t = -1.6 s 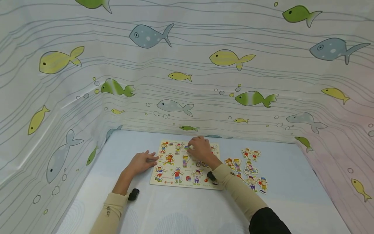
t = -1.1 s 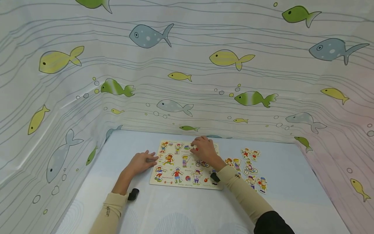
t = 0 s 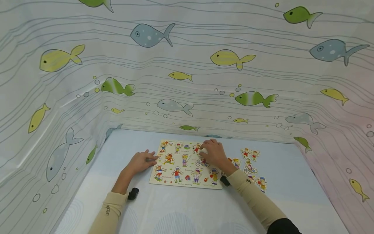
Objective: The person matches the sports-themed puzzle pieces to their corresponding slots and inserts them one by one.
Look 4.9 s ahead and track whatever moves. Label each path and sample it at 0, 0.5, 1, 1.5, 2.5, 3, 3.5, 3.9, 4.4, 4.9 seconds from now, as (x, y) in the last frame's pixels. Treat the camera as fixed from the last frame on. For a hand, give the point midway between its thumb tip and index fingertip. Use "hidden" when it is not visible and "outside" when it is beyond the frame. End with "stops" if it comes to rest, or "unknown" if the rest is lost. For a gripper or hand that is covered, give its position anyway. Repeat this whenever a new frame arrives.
right hand: (196, 152) (202, 152) (207, 153) (212, 153) (222, 153) (226, 153) (229, 153) (233, 153) (236, 153) (239, 153)

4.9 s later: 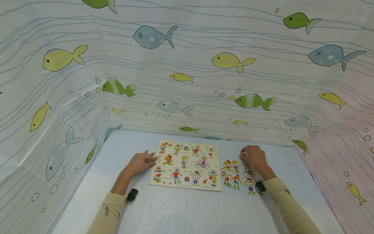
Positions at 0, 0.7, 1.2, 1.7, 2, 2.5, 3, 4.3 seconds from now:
puzzle piece of a running child in a red shirt: (244, 155) (245, 156) (244, 156) (244, 155) (243, 155) (243, 154) (240, 153) (227, 151)
right hand: (238, 155) (241, 155) (242, 155) (243, 154) (243, 153) (242, 152) (239, 151) (224, 151)

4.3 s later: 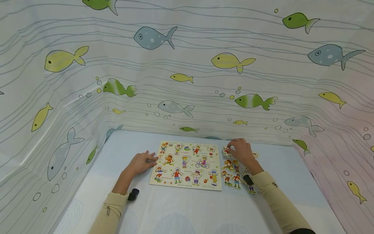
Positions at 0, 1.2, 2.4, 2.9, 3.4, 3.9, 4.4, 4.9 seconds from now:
puzzle piece of a running child in a red shirt: (227, 151) (216, 151) (206, 151) (202, 151) (199, 151) stops
right hand: (224, 150) (213, 150) (203, 150) (199, 150) (196, 150) (194, 149) stops

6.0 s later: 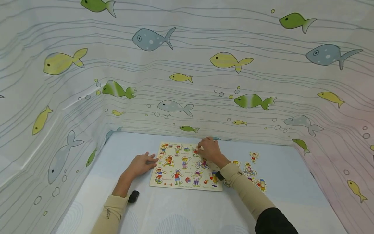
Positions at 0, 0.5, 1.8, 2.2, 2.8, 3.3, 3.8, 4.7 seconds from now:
right hand: (194, 151) (196, 151) (208, 153) (213, 153) (220, 154) (226, 156) (234, 156) (244, 156)

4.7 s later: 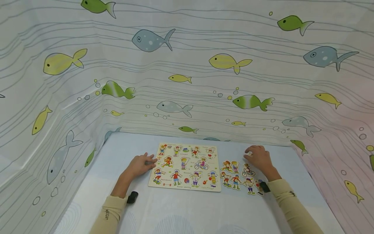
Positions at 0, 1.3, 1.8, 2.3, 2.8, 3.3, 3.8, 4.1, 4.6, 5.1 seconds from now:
puzzle piece of a child in red shorts: (251, 155) (253, 158) (252, 157) (247, 154) (244, 153) (241, 152) (235, 152) (231, 152) (226, 152) (221, 152)
right hand: (243, 156) (250, 158) (249, 157) (244, 153) (241, 152) (237, 152) (232, 152) (228, 152) (221, 151) (216, 151)

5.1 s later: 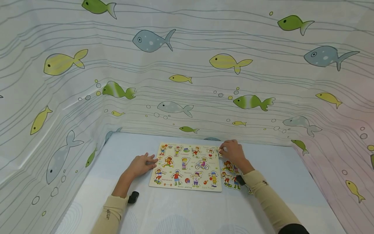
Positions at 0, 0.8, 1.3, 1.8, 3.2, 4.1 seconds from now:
puzzle piece of a child in red shorts: (221, 151) (214, 152) (211, 153) stops
right hand: (217, 151) (209, 152) (206, 153) (206, 153) (214, 155) (222, 161)

